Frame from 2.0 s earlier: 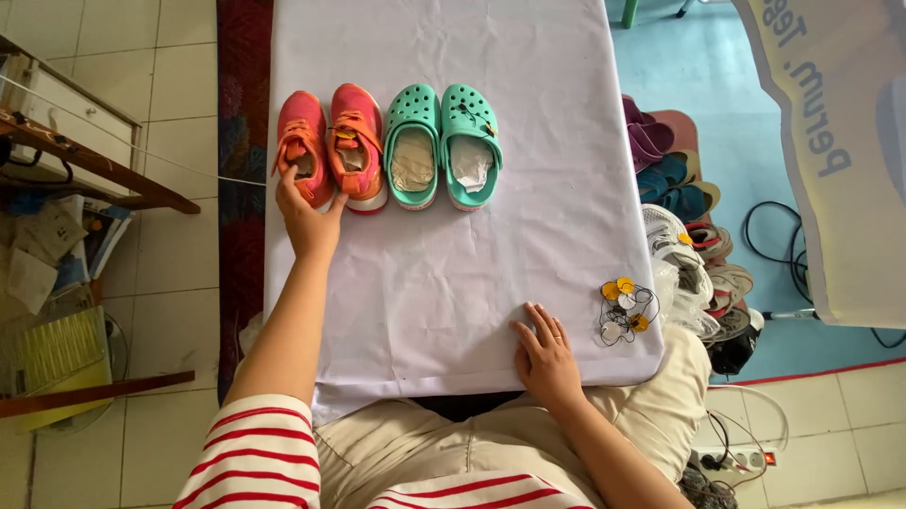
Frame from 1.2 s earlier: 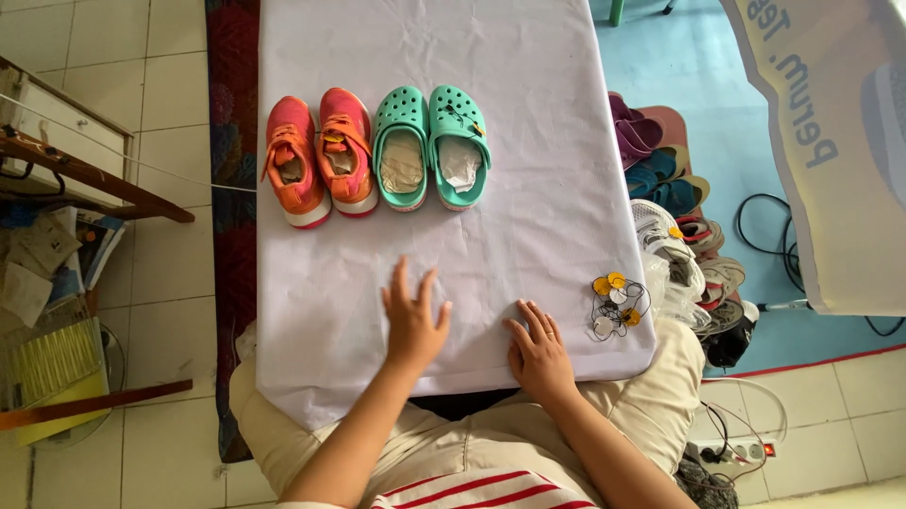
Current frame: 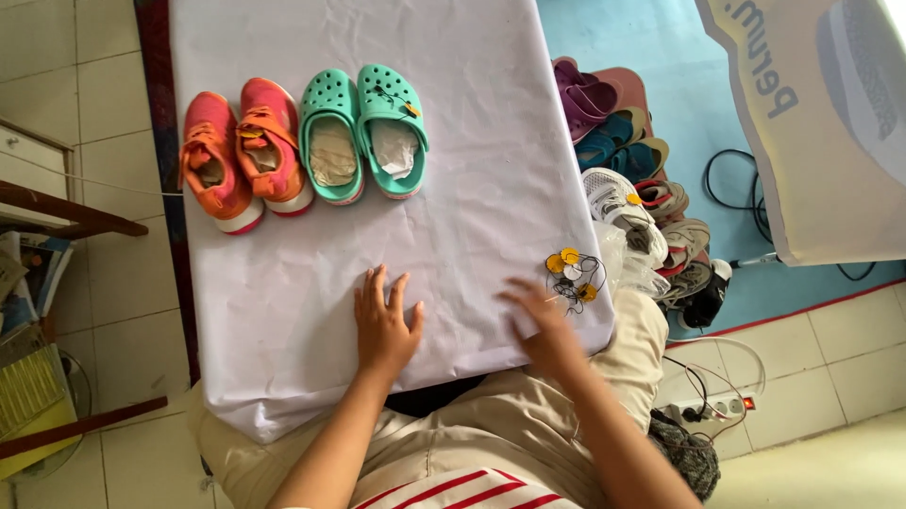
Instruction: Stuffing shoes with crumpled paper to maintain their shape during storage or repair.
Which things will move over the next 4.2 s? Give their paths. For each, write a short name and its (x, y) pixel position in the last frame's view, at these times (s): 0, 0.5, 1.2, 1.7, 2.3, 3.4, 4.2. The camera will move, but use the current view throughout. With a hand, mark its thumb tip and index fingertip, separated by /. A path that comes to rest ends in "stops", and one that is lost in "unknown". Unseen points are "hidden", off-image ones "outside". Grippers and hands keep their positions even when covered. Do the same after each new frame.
white sneaker with yellow tag: (627, 219) (622, 220) (643, 204) (542, 200) (462, 276) (460, 269) (460, 269)
right hand: (513, 318)/(495, 300) (661, 246)/(674, 248) (674, 232)/(676, 241) (559, 260)/(568, 248) (478, 314)/(494, 310) (606, 247)/(611, 244) (673, 192)/(682, 186)

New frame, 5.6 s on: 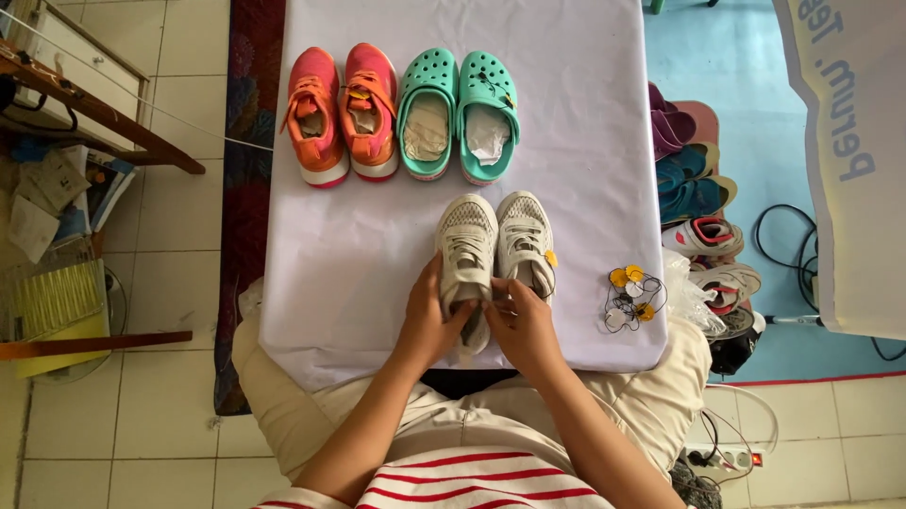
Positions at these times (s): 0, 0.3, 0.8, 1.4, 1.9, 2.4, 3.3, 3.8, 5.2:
white sneaker with yellow tag: (525, 257) (525, 257) (527, 267) (518, 280) (516, 279) (538, 262) stops
white sneaker without tag: (467, 269) (468, 271) (467, 272) (458, 278) (457, 278) (453, 284) (499, 280) stops
left hand: (476, 303)/(440, 253) (475, 298)/(447, 251) (451, 301)/(447, 251) (445, 311)/(441, 256) (462, 309)/(454, 245) (443, 311)/(426, 265) (487, 303)/(473, 288) (494, 312)/(481, 300) (499, 326)/(484, 307)
right hand: (488, 306)/(493, 289) (536, 296)/(523, 289) (518, 309)/(547, 265) (522, 333)/(542, 282) (523, 333)/(540, 283) (527, 314)/(545, 283) (511, 335)/(533, 282) (519, 334)/(544, 284) (520, 340)/(540, 289)

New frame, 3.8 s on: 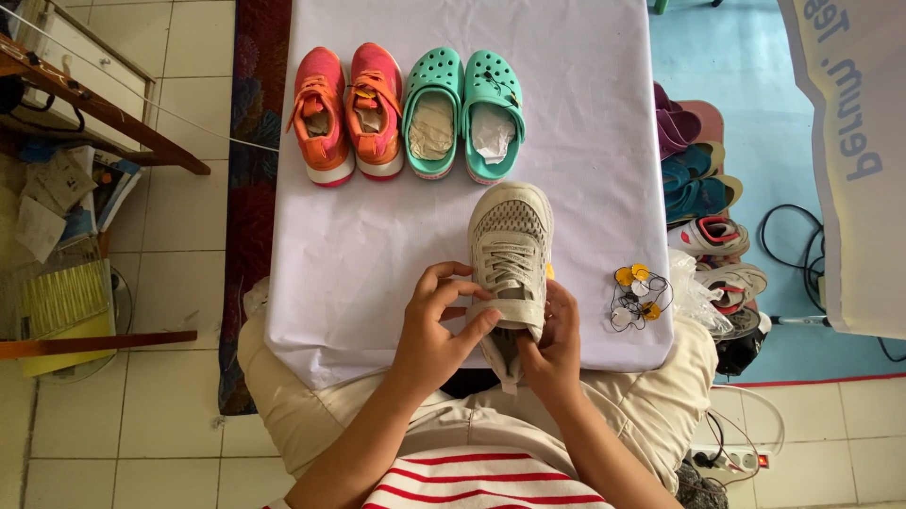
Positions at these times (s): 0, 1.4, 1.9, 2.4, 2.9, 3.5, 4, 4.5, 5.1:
white sneaker without tag: (510, 279) (506, 284) (503, 287) (496, 285) (495, 285) (498, 286) (498, 286) (494, 289) (491, 288)
left hand: (500, 311)/(486, 299) (505, 325)/(489, 306) (494, 326)/(490, 314) (490, 317)/(487, 314) (493, 313)/(488, 308) (503, 330)/(495, 307) (498, 325)/(492, 311) (489, 327)/(483, 318) (484, 326)/(477, 315)
right hand: (523, 333)/(548, 283) (524, 340)/(544, 288) (519, 336)/(540, 291) (514, 341)/(532, 294) (522, 341)/(533, 290) (524, 340)/(537, 290) (519, 342)/(535, 291) (517, 338)/(531, 293) (515, 337)/(527, 291)

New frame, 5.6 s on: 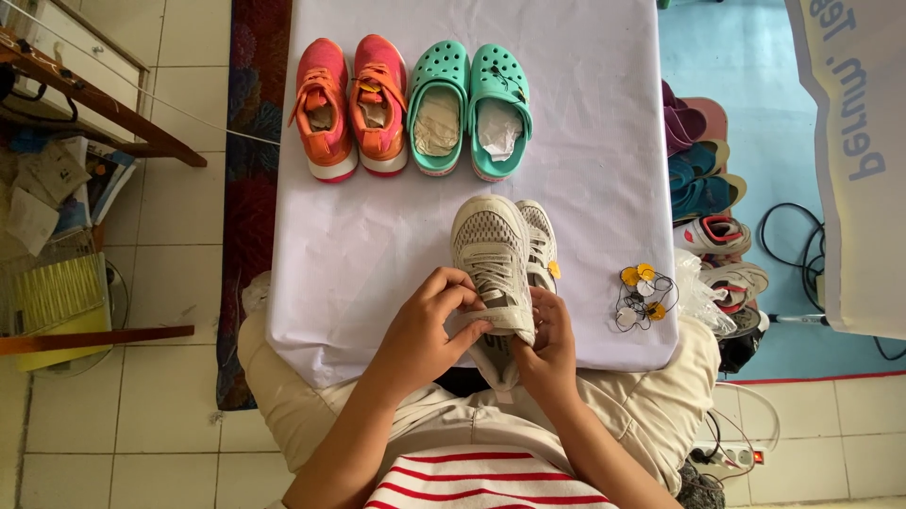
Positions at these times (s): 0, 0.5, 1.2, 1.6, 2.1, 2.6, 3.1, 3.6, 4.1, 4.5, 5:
white sneaker without tag: (494, 288) (496, 288) (495, 286) (494, 287) (499, 285) (505, 284) (506, 285) (503, 284) (492, 284) (474, 276) (451, 275)
left hand: (487, 325)/(478, 314) (489, 325)/(480, 314) (491, 323)/(481, 310) (488, 324)/(479, 313) (480, 334)/(461, 309) (483, 338)/(465, 314) (480, 332)/(464, 316) (479, 328)/(462, 309) (474, 342)/(454, 308) (481, 330)/(432, 253) (448, 318)/(414, 258)
right hand: (516, 339)/(528, 290) (517, 337)/(529, 288) (517, 338)/(531, 289) (516, 339)/(529, 288) (522, 338)/(534, 289) (527, 339)/(543, 288) (528, 339)/(544, 289) (524, 337)/(540, 287) (516, 338)/(529, 286) (495, 328)/(511, 278) (543, 302)/(573, 273)

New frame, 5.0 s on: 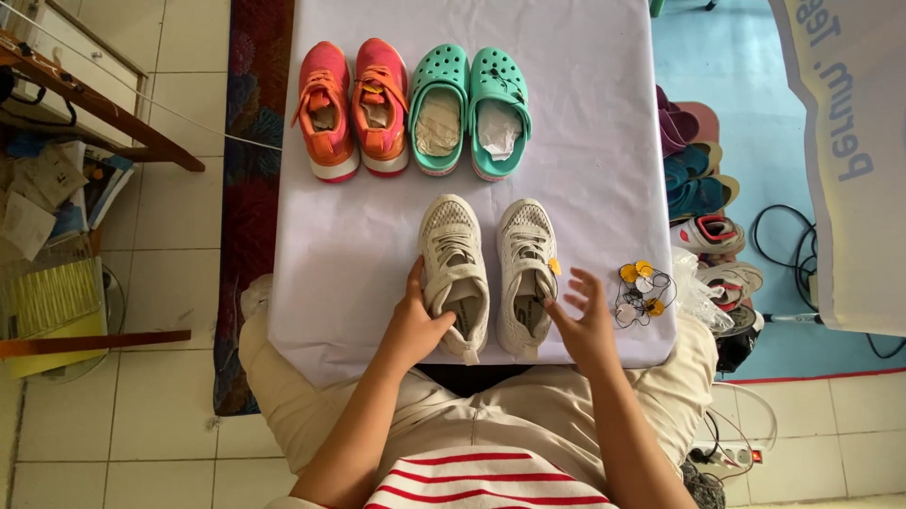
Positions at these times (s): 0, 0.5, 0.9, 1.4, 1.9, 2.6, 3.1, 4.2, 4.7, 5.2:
white sneaker with yellow tag: (527, 277) (530, 277) (528, 275) (528, 274) (527, 275) (528, 275) (527, 278) (521, 268) (519, 257) (520, 258)
left hand: (452, 317)/(418, 258) (457, 309)/(436, 260) (460, 311)/(439, 260) (467, 308)/(440, 260) (463, 306)/(439, 259) (462, 307)/(437, 258) (461, 310)/(436, 261) (246, 287)/(240, 286) (279, 306)/(274, 308) (221, 316)/(226, 318)
right hand: (544, 301)/(574, 273) (539, 310)/(556, 273) (539, 312)/(551, 270) (531, 300)/(559, 268) (567, 269)/(569, 260) (556, 277)/(560, 266) (531, 296)/(561, 268) stops

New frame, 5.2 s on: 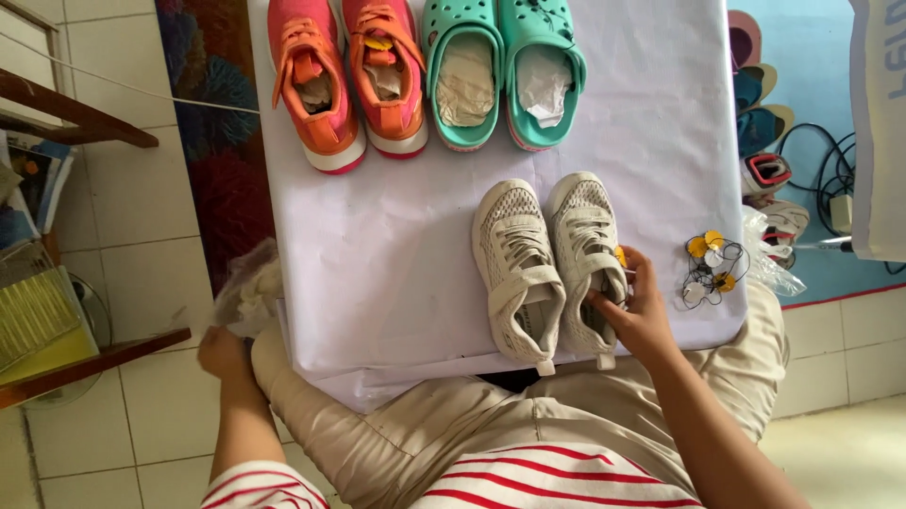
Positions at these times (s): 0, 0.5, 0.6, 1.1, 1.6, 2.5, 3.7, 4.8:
white sneaker with yellow tag: (589, 263) (600, 281) (605, 283) (639, 326) stops
clear plastic bag of crumpled paper: (251, 293) (155, 333) (144, 340) (230, 435) (285, 492) outside outside outside
cream crumpled paper wad: hidden hidden hidden (235, 313) (286, 352) (464, 395) (696, 221) (696, 221)
left hand: (219, 326)/(224, 326) (120, 382)/(112, 372) (96, 398)/(64, 379) (191, 457)/(145, 410) (379, 443)/(345, 396) (354, 426)/(292, 390) (427, 456)/(391, 418) (468, 459)/(442, 413)
right hand: (583, 294)/(619, 250) (579, 301)/(612, 248) (581, 299)/(611, 248) (611, 291)/(656, 244) (396, 384)/(370, 381) (530, 384)/(503, 379) (354, 384)/(309, 373) (366, 344)/(335, 334)

